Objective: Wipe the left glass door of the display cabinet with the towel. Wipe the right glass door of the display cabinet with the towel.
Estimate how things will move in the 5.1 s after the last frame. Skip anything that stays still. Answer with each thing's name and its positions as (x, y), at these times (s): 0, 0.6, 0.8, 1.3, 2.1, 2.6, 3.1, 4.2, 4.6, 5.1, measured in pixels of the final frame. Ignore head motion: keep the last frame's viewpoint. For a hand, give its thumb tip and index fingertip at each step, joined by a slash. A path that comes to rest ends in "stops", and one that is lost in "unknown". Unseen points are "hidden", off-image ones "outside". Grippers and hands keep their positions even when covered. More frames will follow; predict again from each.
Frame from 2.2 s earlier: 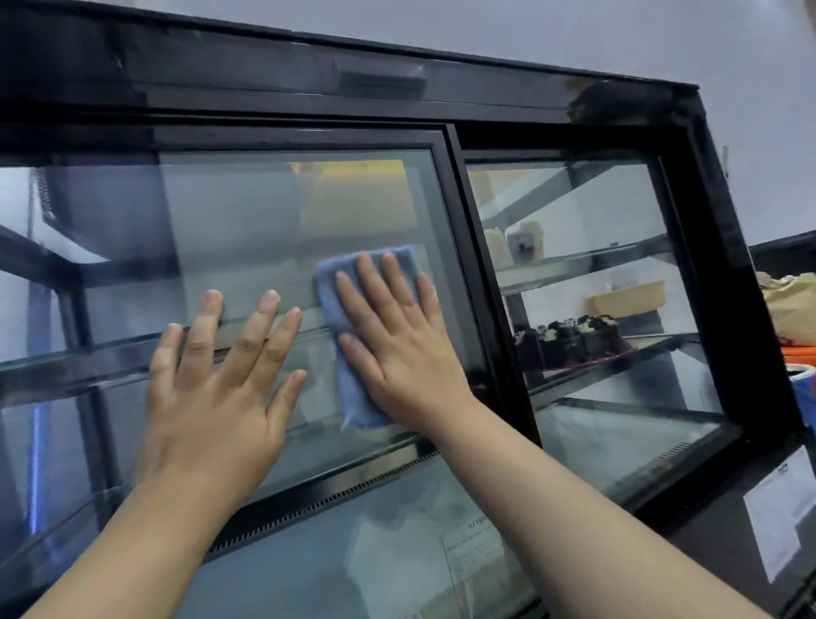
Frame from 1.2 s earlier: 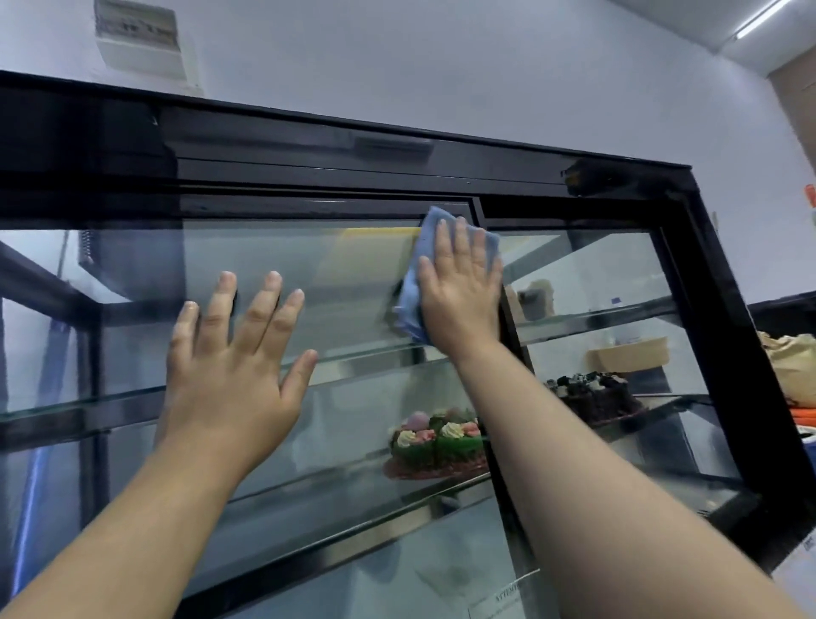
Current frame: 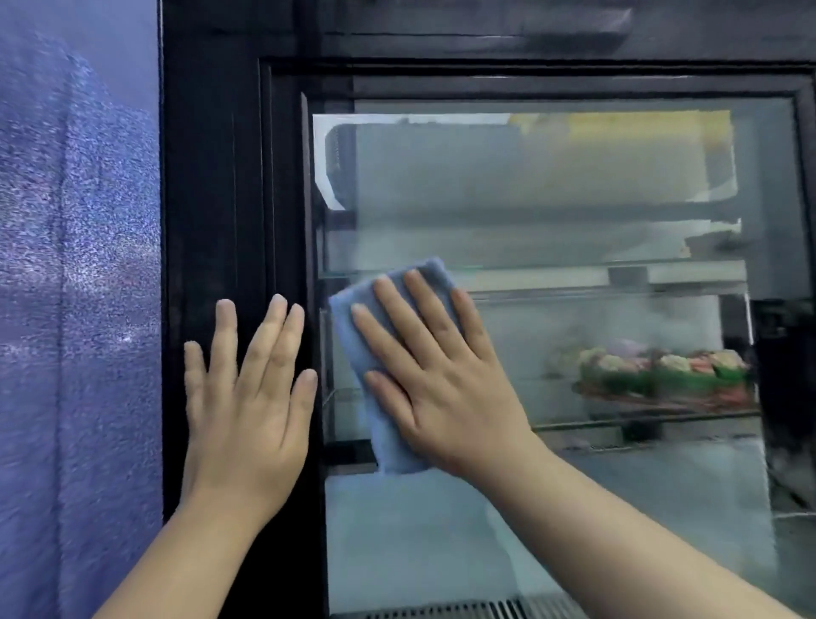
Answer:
blue towel: (408, 364) (604, 316) (726, 332) (773, 396) (577, 575) (535, 504) (388, 596) (427, 607) (563, 322) outside
left hand: (307, 373)/(294, 309) (495, 392)/(481, 321) (542, 403)/(525, 331) (603, 430)/(590, 360) (472, 553)/(456, 473) (321, 602)/(300, 517) (265, 609)/(261, 527) outside/(382, 604) (497, 317)/(507, 308) outside
right hand: (376, 359)/(368, 300) (573, 301)/(585, 243) (702, 311)/(708, 260) (738, 372)/(770, 321) (543, 579)/(529, 507) (491, 490)/(496, 425) (364, 616)/(338, 548) (505, 607)/(489, 569) (643, 341)/(613, 300) outside

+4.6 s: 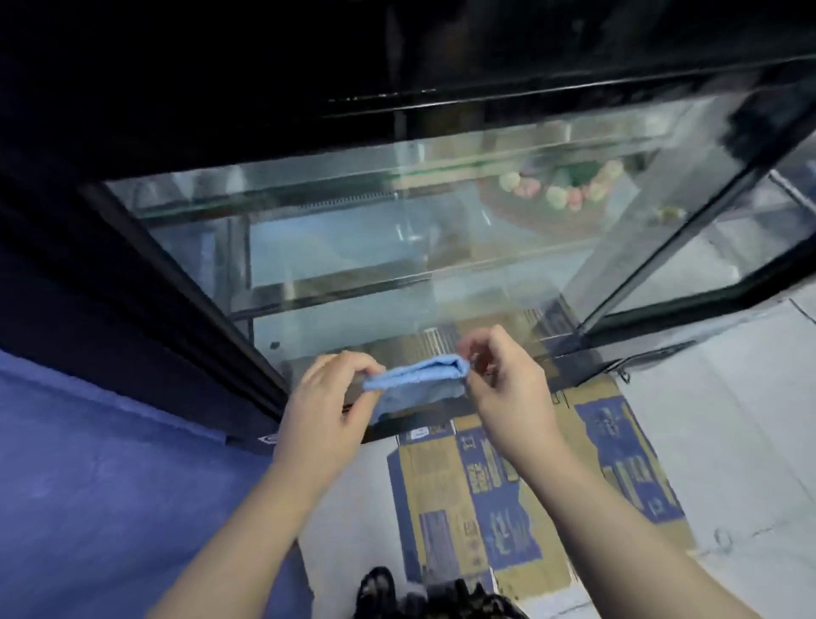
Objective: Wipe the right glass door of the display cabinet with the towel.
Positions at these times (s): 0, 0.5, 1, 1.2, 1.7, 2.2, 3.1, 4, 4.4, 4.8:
blue towel: (417, 383) (790, 403) outside outside outside outside outside (785, 286) outside outside
left hand: (373, 387)/(382, 369) (799, 378)/outside outside outside outside outside outside (782, 252)/(785, 256) (763, 198)/(779, 169) (740, 210)/(758, 165)
right hand: (467, 372)/(457, 357) outside/(794, 370) outside outside outside outside outside outside (811, 191)/outside outside

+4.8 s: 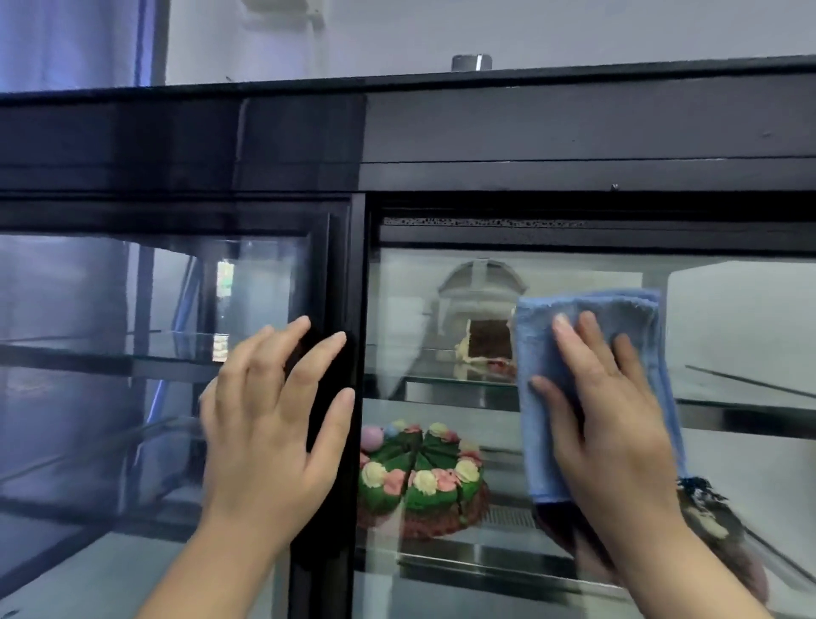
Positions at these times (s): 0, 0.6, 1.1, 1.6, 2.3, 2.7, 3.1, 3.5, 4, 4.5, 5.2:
blue towel: (599, 393) (447, 390) (528, 301) (635, 383) outside outside outside (712, 398) (582, 464) (500, 356) (466, 578)
left hand: (342, 392)/(333, 331) (327, 391)/(313, 320) (369, 362)/(365, 301) (488, 359)/(483, 294) (646, 416)/(646, 337) (662, 419)/(659, 340) (542, 442)/(534, 373) (534, 446)/(539, 377) (430, 468)/(433, 394) (307, 495)/(303, 418) (317, 488)/(309, 419)
right hand: (554, 370)/(564, 315) (393, 386)/(392, 326) (471, 280)/(484, 220) (577, 373)/(578, 311) outside outside outside (651, 367)/(679, 306) (526, 469)/(512, 405) (446, 365)/(424, 313) (434, 618)/(383, 570)

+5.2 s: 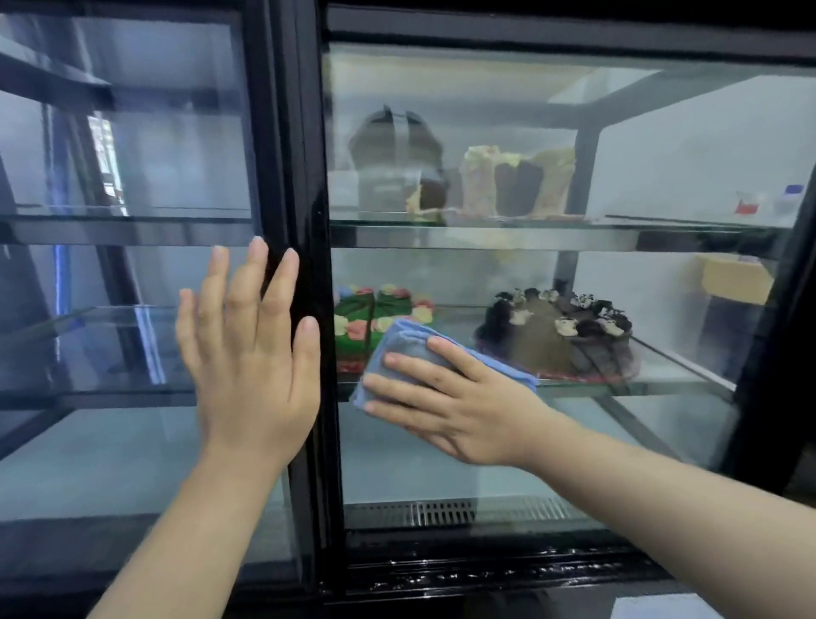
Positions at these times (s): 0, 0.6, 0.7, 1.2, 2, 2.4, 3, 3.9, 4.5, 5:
blue towel: (436, 379) (629, 262) (591, 341) (678, 352) (666, 465) (609, 433) (514, 423) (410, 490) (466, 491) (525, 508)
left hand: (300, 312)/(279, 249) (458, 300)/(463, 237) (478, 306)/(485, 244) (550, 350)/(561, 295) (567, 395)/(584, 347) (463, 418)/(455, 367) (421, 465)/(409, 407) (292, 533)/(279, 467) (353, 515)/(348, 456) (430, 486)/(433, 431)
right hand: (411, 411)/(366, 383) (578, 261)/(584, 204) (545, 358)/(526, 313) (635, 360)/(623, 316) (648, 443)/(691, 415) (565, 444)/(559, 401) (475, 438)/(458, 397) (405, 510)/(350, 501) (452, 510)/(408, 488) (524, 513)/(472, 509)

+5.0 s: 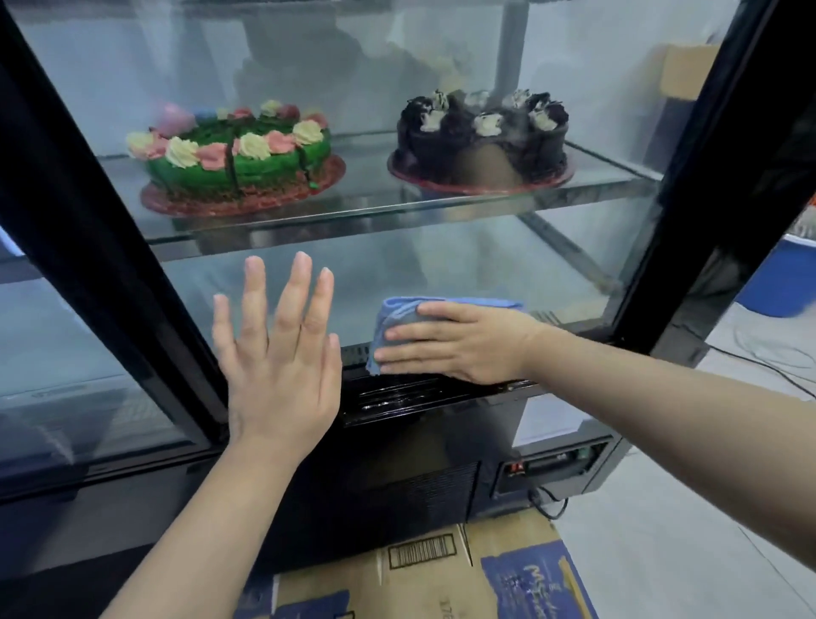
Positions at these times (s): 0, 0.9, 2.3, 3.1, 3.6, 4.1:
blue towel: (440, 334) (611, 242) outside outside (212, 134) outside
left hand: (321, 326)/(311, 264) (464, 288)/(478, 232) outside outside outside outside
right hand: (440, 340)/(385, 343) (566, 258)/(563, 214) outside unknown

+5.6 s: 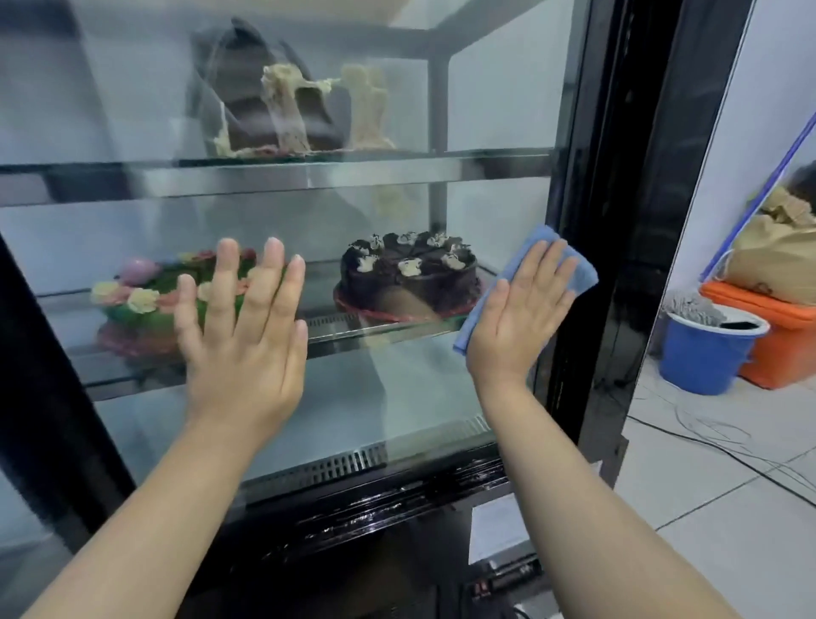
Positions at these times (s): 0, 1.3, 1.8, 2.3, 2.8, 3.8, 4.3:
blue towel: (525, 296) (519, 398) (510, 417) (496, 454) (491, 437) (480, 481) (525, 464)
left hand: (292, 316)/(288, 252) (361, 397)/(366, 344) (481, 460)/(450, 433) (467, 445)/(472, 447) (454, 430)/(454, 430) (435, 493)/(456, 503) (501, 500)/(515, 475)
right hand: (509, 280)/(545, 245) (502, 382)/(534, 351) (529, 393)/(531, 363) (517, 445)/(530, 440) (506, 408)/(505, 401) (535, 488)/(510, 478) (551, 482)/(538, 472)

